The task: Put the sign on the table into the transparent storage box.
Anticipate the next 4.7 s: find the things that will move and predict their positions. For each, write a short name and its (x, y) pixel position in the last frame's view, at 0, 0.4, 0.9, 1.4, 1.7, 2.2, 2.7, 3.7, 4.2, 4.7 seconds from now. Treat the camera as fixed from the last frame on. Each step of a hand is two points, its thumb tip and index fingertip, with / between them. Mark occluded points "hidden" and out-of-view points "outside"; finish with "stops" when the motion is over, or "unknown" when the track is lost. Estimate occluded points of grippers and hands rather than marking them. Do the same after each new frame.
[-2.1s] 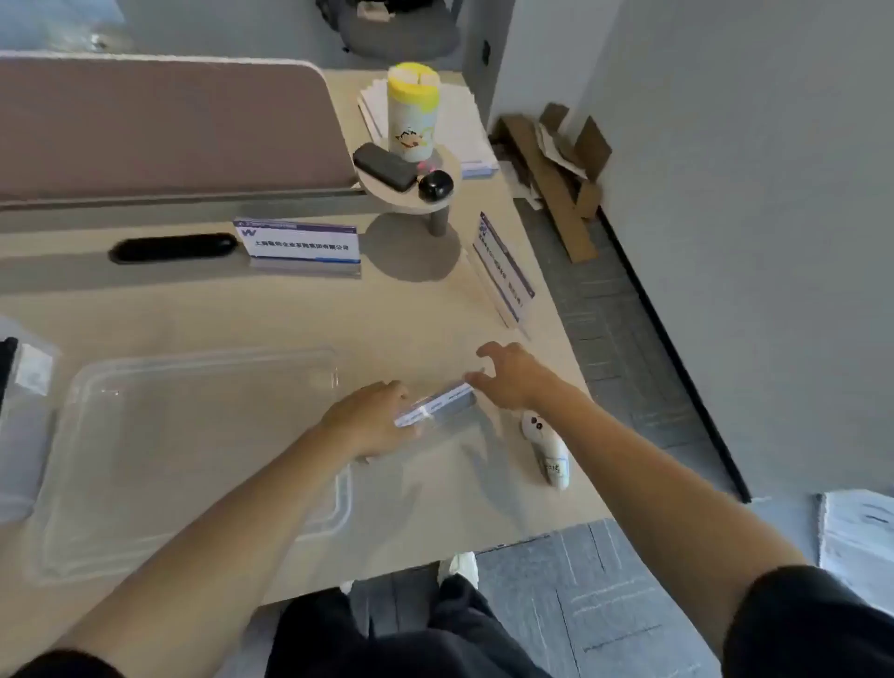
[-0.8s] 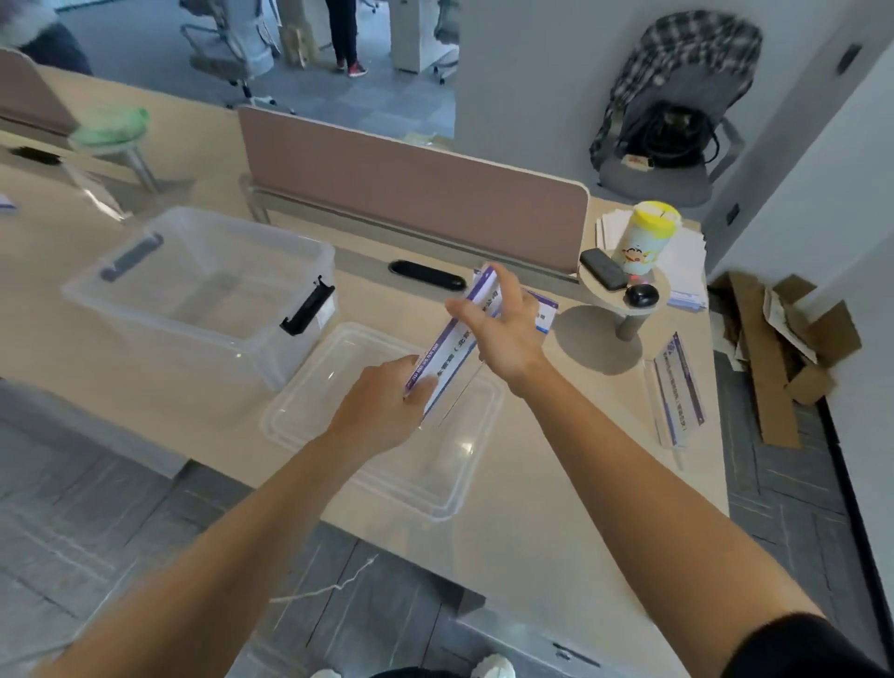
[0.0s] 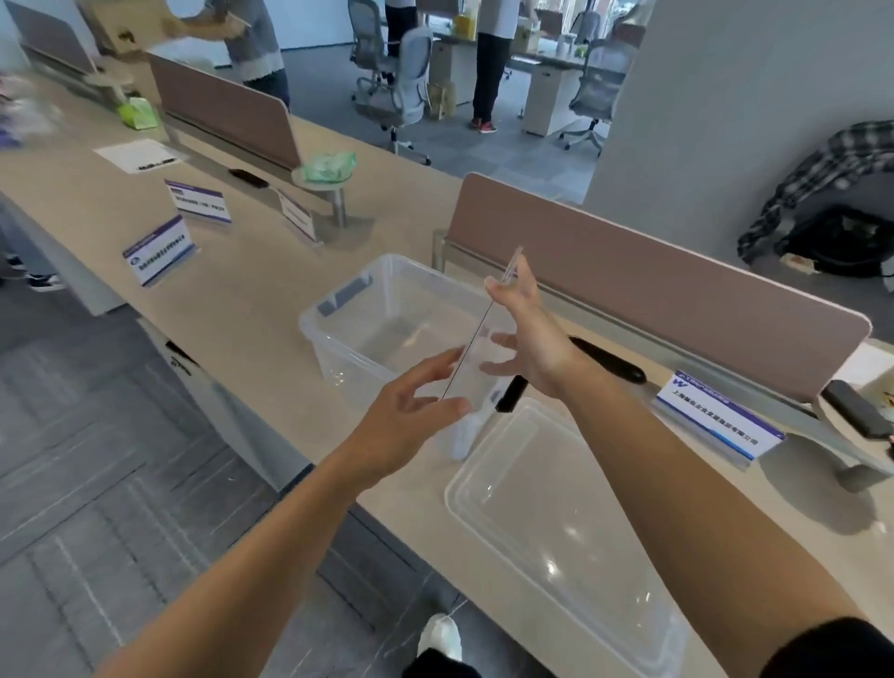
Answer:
acrylic name sign with purple and white card: (481, 331) (443, 279) (400, 302) (387, 345) (385, 344) (389, 349) (373, 334) (366, 335) (374, 324) (374, 324)
left hand: (471, 397)/(470, 345) (425, 315)/(431, 287) (350, 282)/(362, 276) (351, 303)/(356, 278) (348, 304)/(358, 283) (348, 304)/(358, 281) (347, 304)/(360, 282) (347, 306)/(359, 280) (353, 286)/(364, 282) (469, 366)/(470, 376)
right hand: (486, 278)/(516, 252) (442, 247)/(474, 237) (398, 262)/(427, 259) (382, 310)/(414, 310) (381, 306)/(412, 310) (391, 313)/(409, 333) (374, 295)/(388, 318) (372, 300)/(390, 317) (402, 295)/(403, 309) (530, 399)/(539, 413)

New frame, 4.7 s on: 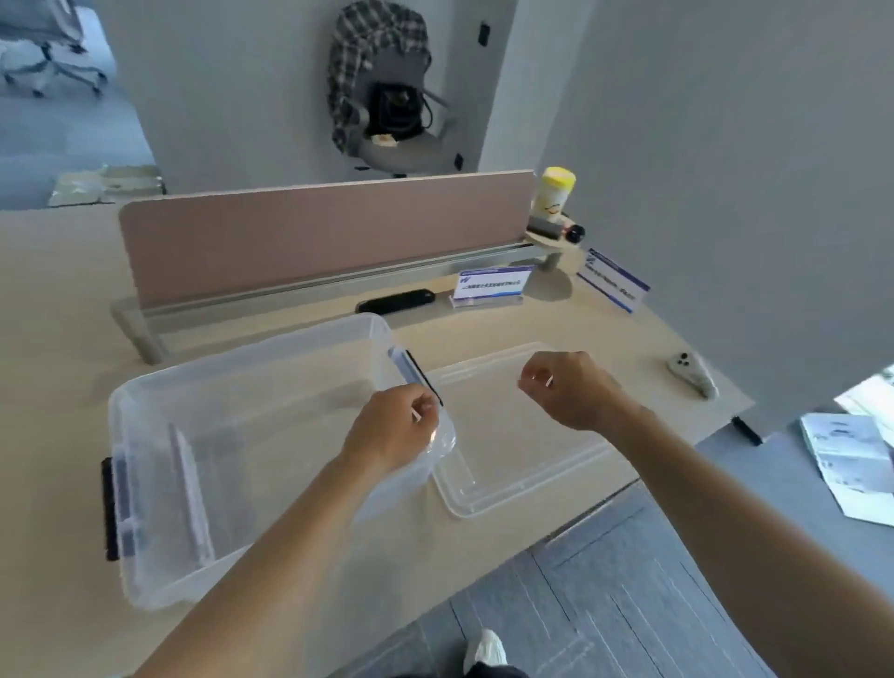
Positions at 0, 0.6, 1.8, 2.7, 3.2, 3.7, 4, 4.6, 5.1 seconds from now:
acrylic name sign with purple and white card: (613, 281) (613, 281) (613, 281) (610, 274) (625, 262) (700, 285) (750, 321) (632, 331) (445, 389)
left hand: (431, 406)/(436, 412) (675, 370)/(679, 372) (662, 293)/(627, 287) (640, 289)/(627, 272) (642, 283)/(630, 265) (696, 318)/(716, 291) (741, 360)/(739, 349) (628, 357)/(603, 362) (386, 439)/(407, 435)
right hand: (521, 379)/(524, 382) (806, 380)/(797, 387) (646, 249)/(632, 253) (586, 252)/(574, 256) (609, 232)/(602, 237) (678, 248)/(681, 244) (738, 271)/(736, 270) (631, 281)/(624, 277) (450, 316)/(447, 323)

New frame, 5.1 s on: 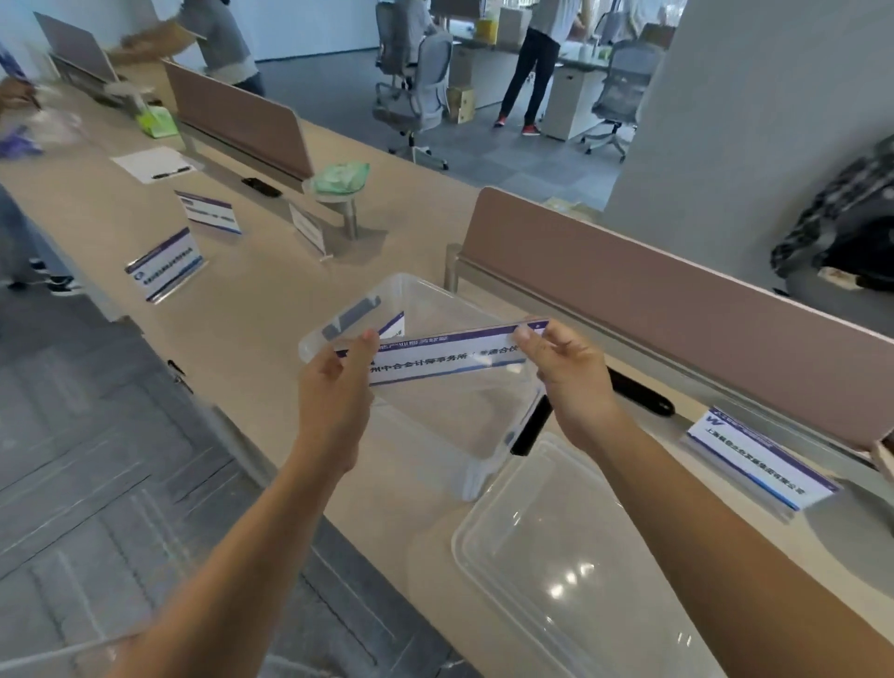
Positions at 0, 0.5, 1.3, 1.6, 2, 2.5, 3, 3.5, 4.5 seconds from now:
acrylic name sign with purple and white card: (443, 356) (419, 280) (402, 338) (396, 359) (403, 372) (399, 366) stops
left hand: (368, 327)/(382, 342) (359, 301)/(363, 303) (369, 320)/(379, 291) (358, 315)/(376, 289) stops
right hand: (515, 328)/(509, 332) (457, 257)/(466, 250) (419, 302)/(430, 300) (412, 327)/(422, 322) (419, 339)/(434, 338) (396, 344)/(415, 353) stops

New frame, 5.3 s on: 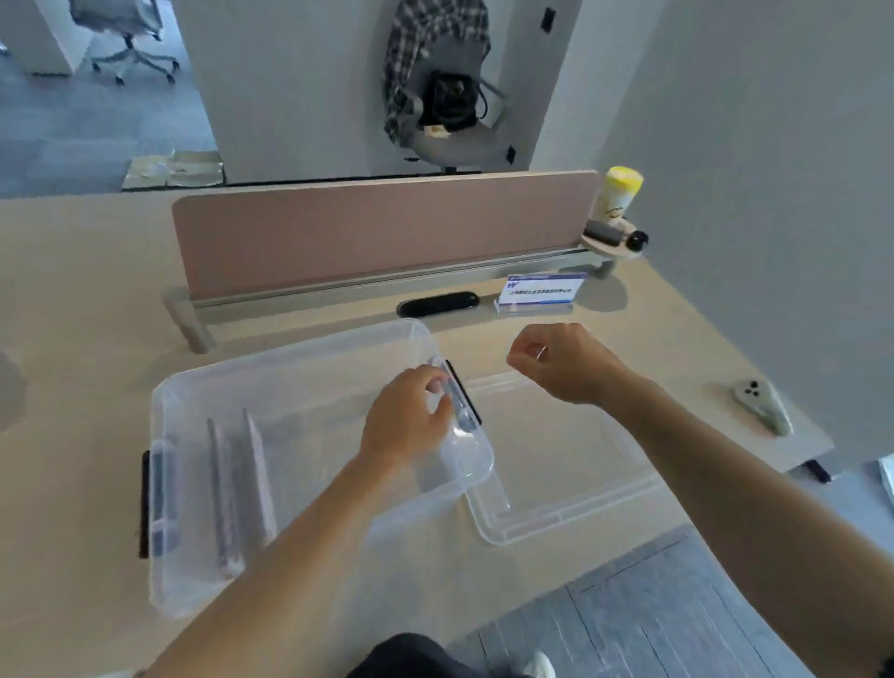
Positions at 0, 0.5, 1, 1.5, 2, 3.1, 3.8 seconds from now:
acrylic name sign with W logo: (539, 292) (539, 292) (532, 297) (534, 307) (569, 296) (347, 408) (308, 416)
left hand: (446, 395)/(446, 378) (604, 342)/(599, 331) (530, 283)/(515, 279) (523, 277)/(519, 290) (565, 266)/(552, 281) (396, 499)/(320, 411) (228, 466)/(203, 437)
right hand: (510, 355)/(512, 357) (693, 333)/(687, 339) (608, 272)/(601, 282) (576, 277)/(575, 282) (641, 263)/(640, 254) (308, 362)/(278, 309) (269, 385)/(275, 338)

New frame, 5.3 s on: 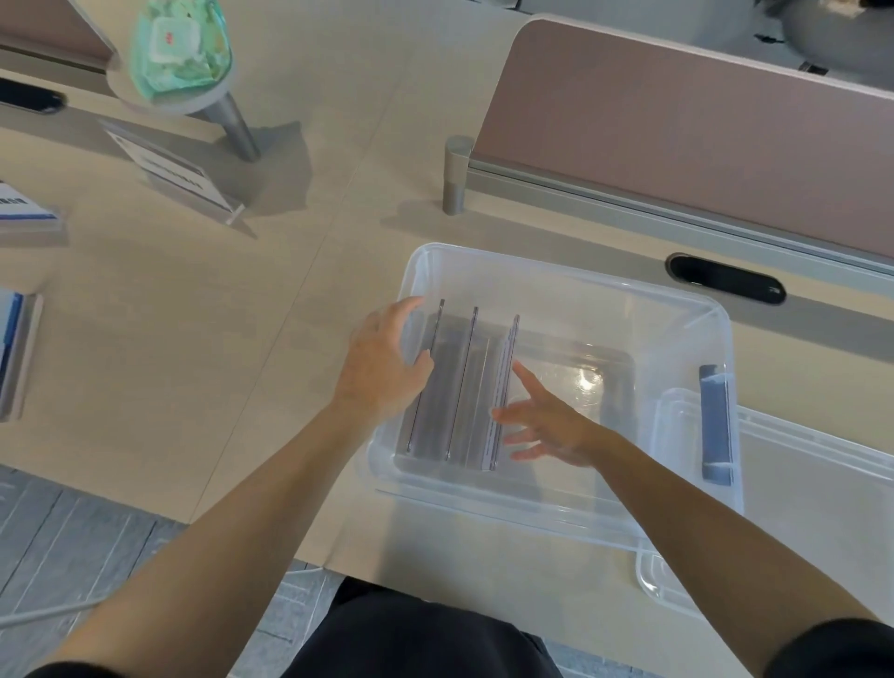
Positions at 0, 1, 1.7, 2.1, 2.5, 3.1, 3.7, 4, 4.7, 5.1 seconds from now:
acrylic name sign with W logo: (501, 391) (497, 392) (480, 426) stops
acrylic name sign with bank name card: (172, 171) (172, 171) (172, 171) (172, 171) (172, 171) (172, 171) (171, 175) (124, 157) (156, 121) (177, 259)
left hand: (422, 349)/(418, 296) (424, 348)/(419, 297) (155, 361)/(152, 357) outside outside (50, 132)/(59, 141) (122, 122)/(138, 135) (56, 103)/(74, 116) outside/(54, 82) outside/(65, 235)
right hand: (484, 419)/(506, 362) (477, 417)/(497, 363) (197, 344)/(227, 341) (9, 257)/(37, 268) (54, 147)/(71, 153) (143, 134)/(199, 141) (179, 150)/(232, 174) (142, 135)/(209, 152) outside/(236, 54) (245, 98)/(307, 146)

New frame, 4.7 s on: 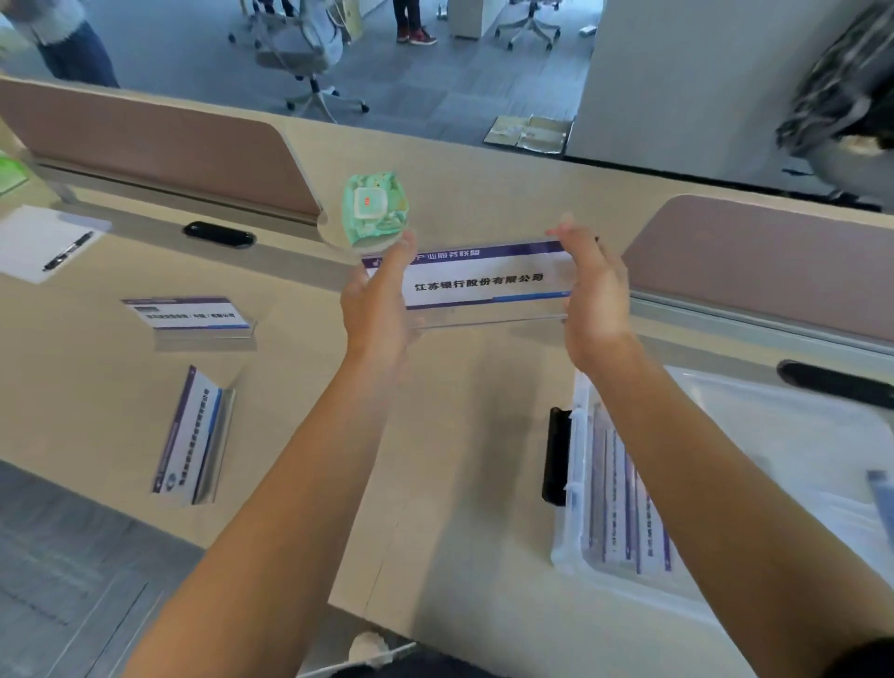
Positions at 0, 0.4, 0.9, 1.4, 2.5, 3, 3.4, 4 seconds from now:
acrylic name sign with bank name card: (482, 281) (577, 390) outside outside (722, 497) (710, 500) (706, 505) (692, 501)
left hand: (423, 233)/(414, 257) (510, 347)/(498, 364) outside/(793, 516) outside (616, 449)/(580, 401) (609, 445)/(585, 396) stops
right hand: (557, 216)/(546, 241) (694, 296)/(670, 311) outside outside (715, 484)/(714, 464) (720, 502)/(708, 476) (718, 512)/(693, 480) (695, 507)/(683, 474)

